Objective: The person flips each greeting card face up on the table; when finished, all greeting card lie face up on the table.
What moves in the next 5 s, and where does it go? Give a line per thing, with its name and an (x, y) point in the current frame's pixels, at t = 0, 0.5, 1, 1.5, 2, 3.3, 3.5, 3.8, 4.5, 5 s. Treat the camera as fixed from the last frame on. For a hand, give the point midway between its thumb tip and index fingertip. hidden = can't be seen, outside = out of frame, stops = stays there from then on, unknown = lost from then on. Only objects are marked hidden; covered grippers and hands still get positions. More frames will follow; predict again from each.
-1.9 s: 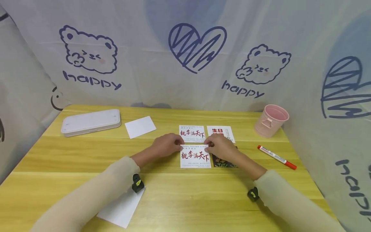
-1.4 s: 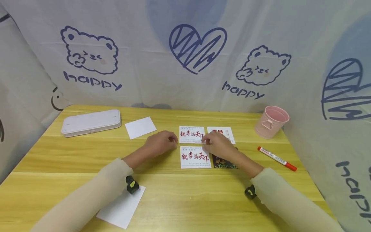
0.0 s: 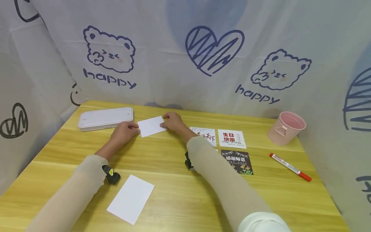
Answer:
white greeting card with red calligraphy: (152, 126) (151, 127) (151, 127) (151, 126) (152, 126) (172, 127) (180, 135) (187, 140) (195, 143) (191, 154)
left hand: (141, 129) (140, 128) (141, 129) (141, 129) (140, 129) (157, 124) (165, 129) (171, 135) (177, 139) (179, 144)
right hand: (162, 120) (161, 121) (161, 121) (162, 120) (162, 120) (184, 123) (193, 133) (198, 147) (208, 140) (201, 145)

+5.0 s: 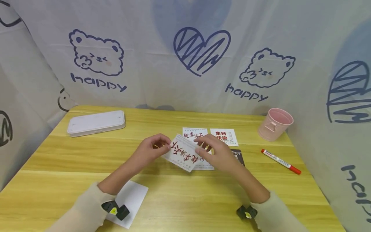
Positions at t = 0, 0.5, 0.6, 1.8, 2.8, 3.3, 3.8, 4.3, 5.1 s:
white greeting card with red calligraphy: (183, 153) (186, 162) (186, 155) (182, 150) (169, 136) stops
left hand: (171, 145) (176, 147) (175, 144) (168, 142) (158, 124) (156, 124) (156, 126) (156, 127) (138, 150)
right hand: (193, 145) (191, 147) (195, 143) (195, 142) (180, 126) (176, 124) (176, 127) (175, 127) (164, 146)

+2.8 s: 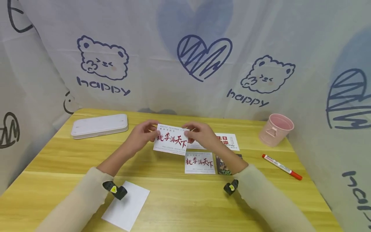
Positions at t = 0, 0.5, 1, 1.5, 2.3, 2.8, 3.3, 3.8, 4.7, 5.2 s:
white greeting card with red calligraphy: (126, 206) (126, 206) (126, 206) (126, 206) (126, 206) (126, 205) (127, 203) (127, 204) (145, 188) (165, 175)
left hand: (161, 127) (159, 128) (158, 129) (158, 130) (140, 153) (130, 179) (131, 181) (130, 185) (148, 169) (165, 153)
right hand: (182, 130) (178, 128) (177, 130) (177, 130) (166, 149) (144, 187) (145, 189) (144, 188) (163, 178) (175, 163)

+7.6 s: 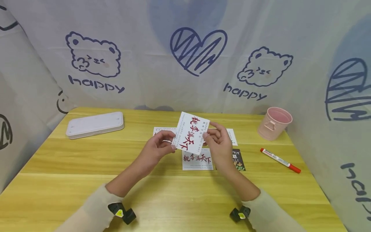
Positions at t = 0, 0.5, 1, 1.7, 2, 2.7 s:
white greeting card with red calligraphy: (191, 133) (195, 149) (186, 159) (169, 156) (163, 157) (165, 158)
left hand: (175, 141) (170, 136) (174, 142) (156, 142) (152, 143) (153, 146)
right hand: (204, 127) (199, 132) (188, 144) (181, 144) (176, 147) (176, 148)

